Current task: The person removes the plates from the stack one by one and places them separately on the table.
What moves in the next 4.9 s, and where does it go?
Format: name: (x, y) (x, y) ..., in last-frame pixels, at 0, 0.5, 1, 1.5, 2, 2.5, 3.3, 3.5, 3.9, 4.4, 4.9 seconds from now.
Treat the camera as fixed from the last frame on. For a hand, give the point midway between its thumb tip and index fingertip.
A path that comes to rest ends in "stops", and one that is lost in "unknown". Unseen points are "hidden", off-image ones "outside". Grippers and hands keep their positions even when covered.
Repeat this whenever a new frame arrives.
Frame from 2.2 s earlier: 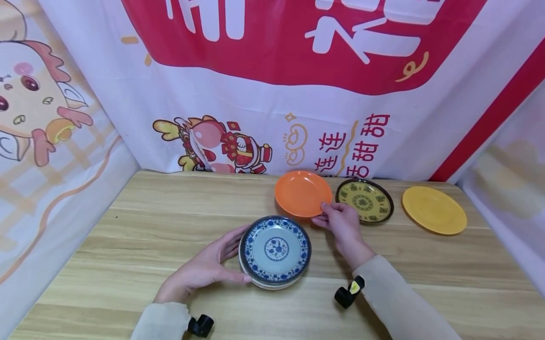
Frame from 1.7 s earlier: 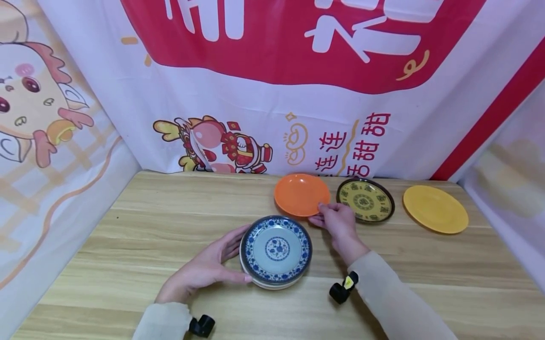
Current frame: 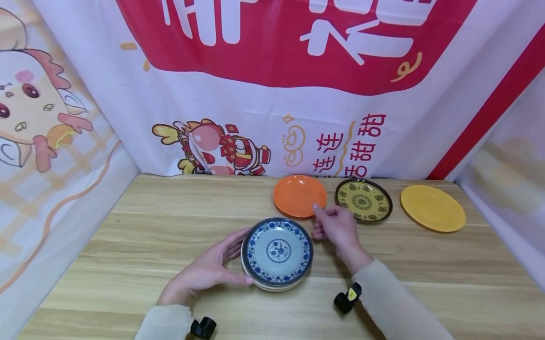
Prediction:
right hand: (312, 209) (298, 230) (302, 234) stops

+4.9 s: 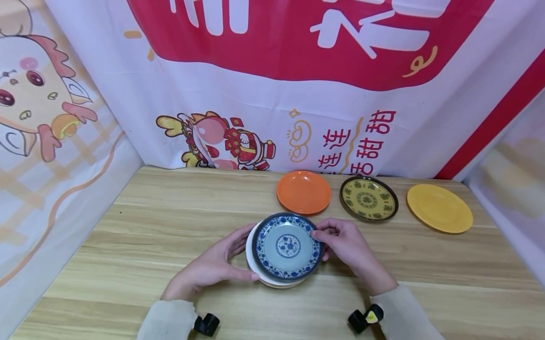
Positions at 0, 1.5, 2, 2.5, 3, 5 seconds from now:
blue floral plate: (288, 246) (300, 225) (339, 227) (381, 240) (409, 253) hidden
right hand: (307, 231) (323, 216) (360, 222) (404, 236) (435, 256) unknown

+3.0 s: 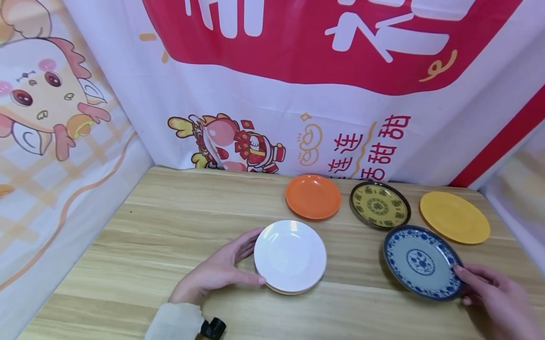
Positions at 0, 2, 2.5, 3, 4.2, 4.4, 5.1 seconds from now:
blue floral plate: (422, 263) hidden hidden (479, 290) stops

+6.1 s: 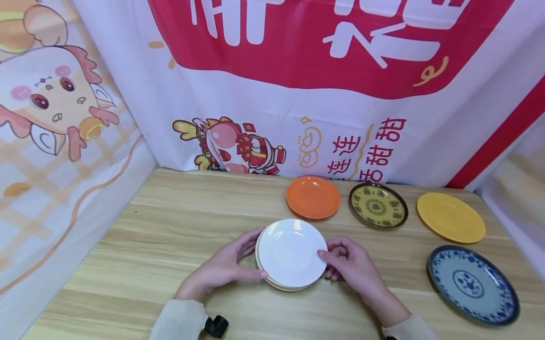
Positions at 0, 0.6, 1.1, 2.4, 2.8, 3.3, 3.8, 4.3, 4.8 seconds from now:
plain white plate: (293, 253) (295, 253) (298, 252) (333, 248) (353, 253) (363, 256) (367, 258) (368, 261) (370, 265)
right hand: (317, 249) (319, 249) (322, 246) (354, 245) (378, 250) (390, 256) (394, 259) (394, 268) (395, 273)

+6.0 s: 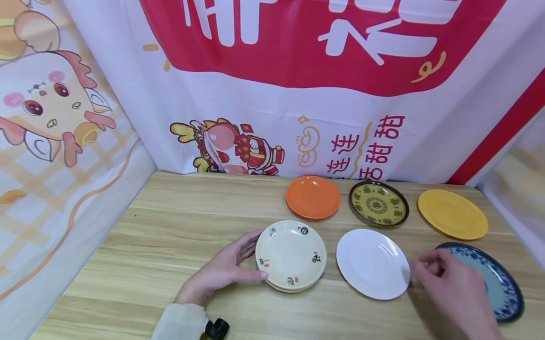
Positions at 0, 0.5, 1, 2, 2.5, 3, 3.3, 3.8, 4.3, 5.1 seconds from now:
cream plate with small motifs: (291, 254) (291, 254) (291, 254) (291, 254) (288, 253) (277, 248) (276, 240) (273, 234) (263, 219) (254, 204)
right hand: (407, 258) (343, 254) (315, 255) (305, 257) stops

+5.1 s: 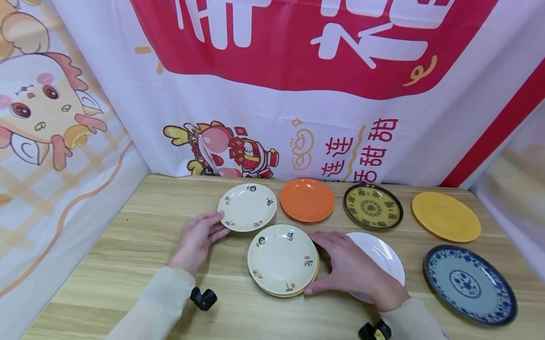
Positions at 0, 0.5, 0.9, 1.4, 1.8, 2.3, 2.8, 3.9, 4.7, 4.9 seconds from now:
left hand: (219, 212) (220, 207) (219, 206) (219, 204) (216, 204) (214, 203) (215, 204) (224, 200) (249, 235) (251, 241)

